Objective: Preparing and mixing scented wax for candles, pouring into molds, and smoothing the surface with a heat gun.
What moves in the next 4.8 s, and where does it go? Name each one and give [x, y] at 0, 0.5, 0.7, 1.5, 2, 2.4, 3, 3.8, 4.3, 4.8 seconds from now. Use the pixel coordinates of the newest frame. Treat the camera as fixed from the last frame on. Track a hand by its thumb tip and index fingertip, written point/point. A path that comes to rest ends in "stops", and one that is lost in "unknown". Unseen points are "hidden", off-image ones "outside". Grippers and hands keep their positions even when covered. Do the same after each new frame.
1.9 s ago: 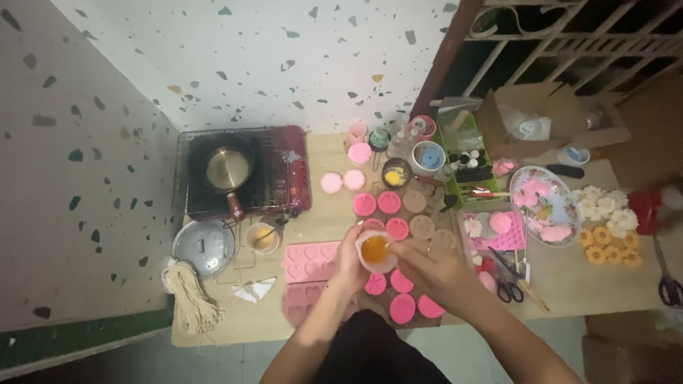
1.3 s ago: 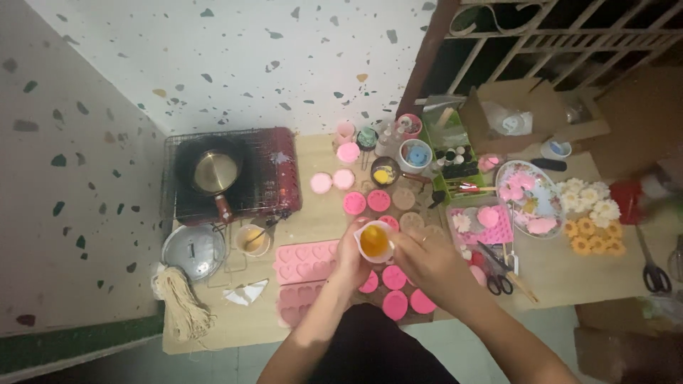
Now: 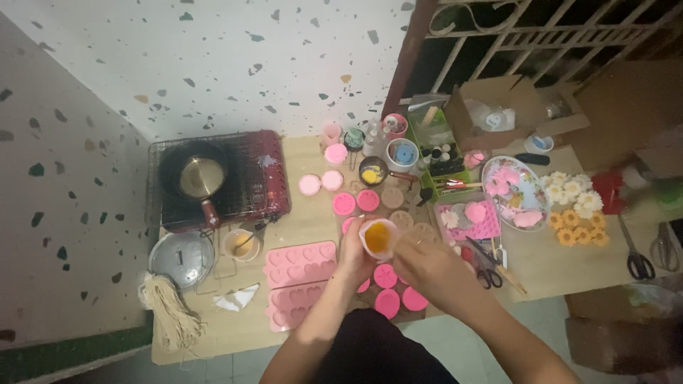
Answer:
translucent pink pouring cup with yellow wax: [379, 239] [380, 239] [380, 231] [381, 242] [377, 237] [389, 238] [393, 240] [398, 235] [416, 253] [480, 294]
thin stirring stick: [391, 247] [390, 244] [391, 240] [396, 244] [392, 238] [408, 230] [412, 241] hidden hidden hidden
left hand: [362, 218]/[381, 219] [363, 216]/[381, 218] [362, 215]/[383, 217] [366, 219]/[385, 222] [359, 219]/[383, 219] [364, 224]/[380, 214] [386, 237]/[392, 221] [378, 228]/[395, 218] [395, 224]/[419, 234] [475, 263]/[493, 274]
right hand: [396, 263]/[395, 246] [396, 261]/[393, 243] [399, 261]/[397, 242] [415, 265]/[397, 246] [403, 262]/[393, 245] [434, 239]/[427, 229] [427, 252]/[424, 237] [509, 235]/[500, 231] [452, 297]/[452, 294] [470, 357]/[466, 353]

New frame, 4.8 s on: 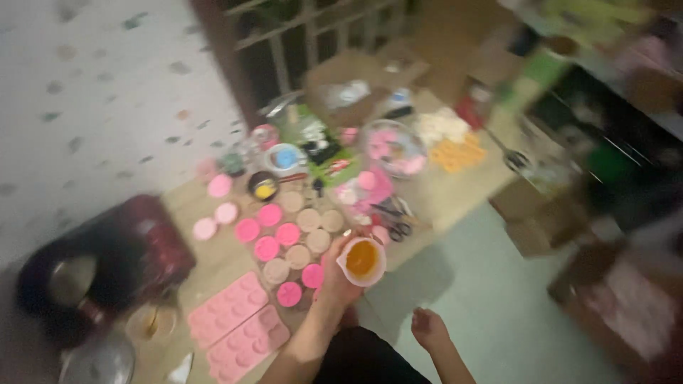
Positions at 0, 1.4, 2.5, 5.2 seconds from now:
translucent pink pouring cup with yellow wax: [362, 260] outside outside outside
left hand: [348, 235]/[365, 237] outside outside outside
right hand: [422, 310]/[418, 308] outside outside unknown

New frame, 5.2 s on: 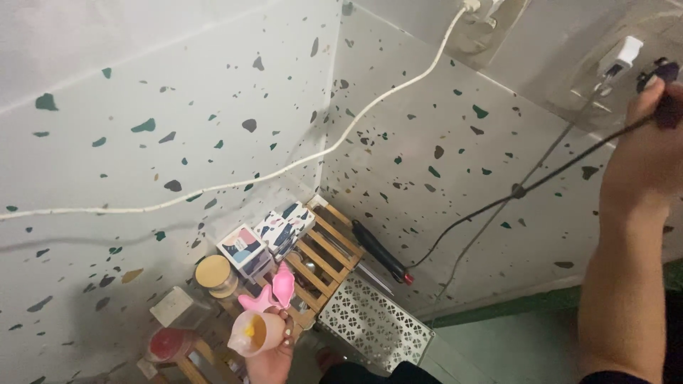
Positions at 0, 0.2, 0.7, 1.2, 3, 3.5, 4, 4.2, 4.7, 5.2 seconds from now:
translucent pink pouring cup with yellow wax: [257, 332] [255, 331] [263, 322] [260, 325] hidden [263, 317] [258, 328] [266, 334] [292, 335] [327, 305]
black corded heat gun with red nozzle: [381, 252] [382, 249] [388, 251] hidden hidden hidden hidden hidden [385, 283] [390, 307]
left hand: [252, 321]/[275, 310] [249, 318]/[273, 310] [252, 307]/[271, 289] [250, 312]/[276, 301] unknown
right hand: outside/[656, 90] [654, 94]/[623, 98] [638, 99]/[616, 111] [636, 109]/[628, 104] unknown

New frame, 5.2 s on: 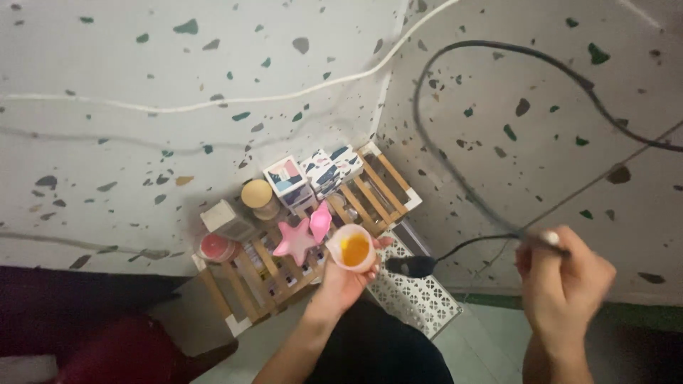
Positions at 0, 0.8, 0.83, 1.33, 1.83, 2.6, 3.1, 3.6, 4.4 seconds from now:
translucent pink pouring cup with yellow wax: [352, 249] [299, 275] [298, 276] [282, 284] [288, 274] [271, 278] [276, 277] [271, 291] [266, 300]
black corded heat gun with red nozzle: [411, 266] [408, 279] [407, 280] [401, 300] [416, 285] [433, 266] [415, 268] [360, 276] [328, 301]
left hand: [356, 240]/[374, 243] [300, 270]/[320, 261] [297, 269]/[318, 261] [279, 274]/[298, 264] [276, 261]/[291, 251] [245, 265]/[262, 256] [243, 271]/[273, 244] [237, 284]/[261, 258] [233, 299]/[259, 272]
right hand: [553, 229]/[527, 250] [418, 267]/[425, 247] [415, 269]/[424, 250] [425, 316]/[432, 292] [406, 288]/[408, 283] [449, 211]/[446, 217] unknown

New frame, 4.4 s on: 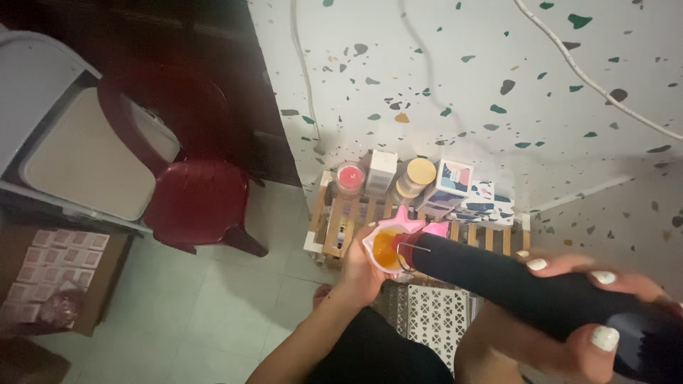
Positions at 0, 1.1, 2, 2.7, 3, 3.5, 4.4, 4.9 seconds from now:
black corded heat gun with red nozzle: [542, 299] [544, 300] [546, 293] [545, 299] [542, 300] [540, 295] [537, 281] [537, 279]
left hand: [369, 226]/[399, 225] [364, 230]/[392, 231] [364, 227]/[391, 229] [364, 227]/[392, 228] [364, 227]/[394, 229] [362, 225]/[391, 226] [358, 225]/[386, 225] [361, 221]/[391, 221]
right hand: [583, 308]/[587, 290] [572, 309]/[619, 287] [573, 302]/[635, 287] [562, 298]/[631, 289] [568, 298]/[651, 294] [559, 296]/[640, 288] [558, 283]/[634, 274] [558, 279]/[628, 271]

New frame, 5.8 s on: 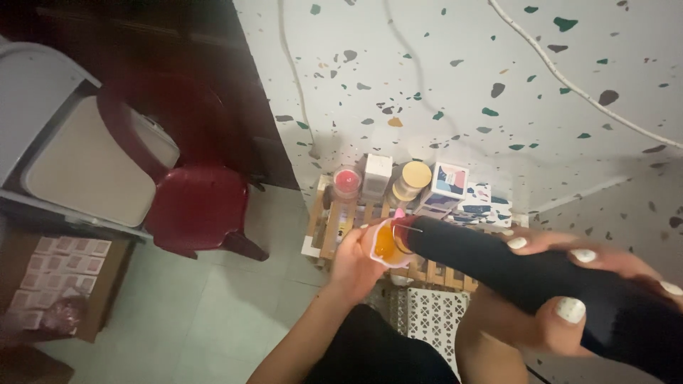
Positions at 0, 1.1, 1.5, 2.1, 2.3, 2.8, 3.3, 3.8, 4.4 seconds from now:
translucent pink pouring cup with yellow wax: [386, 242] [388, 234] [386, 234] [381, 233] stops
black corded heat gun with red nozzle: [546, 286] [543, 294] [537, 295] [529, 273] [526, 269] [520, 265] [524, 262] [523, 256] [518, 252]
left hand: [365, 226]/[397, 219] [358, 220]/[391, 212] [352, 221]/[376, 211] [348, 223]/[370, 211] [347, 222]/[369, 211] [346, 222]/[368, 211] [347, 222]/[371, 211] [348, 222]/[379, 209] [348, 221]/[378, 207]
right hand: [566, 293]/[588, 258] [548, 302]/[591, 279] [546, 294]/[590, 276] [504, 259]/[631, 255] [504, 256]/[631, 257] [497, 253]/[604, 252] [498, 245]/[604, 239] [512, 243]/[604, 240] [513, 240]/[607, 238]

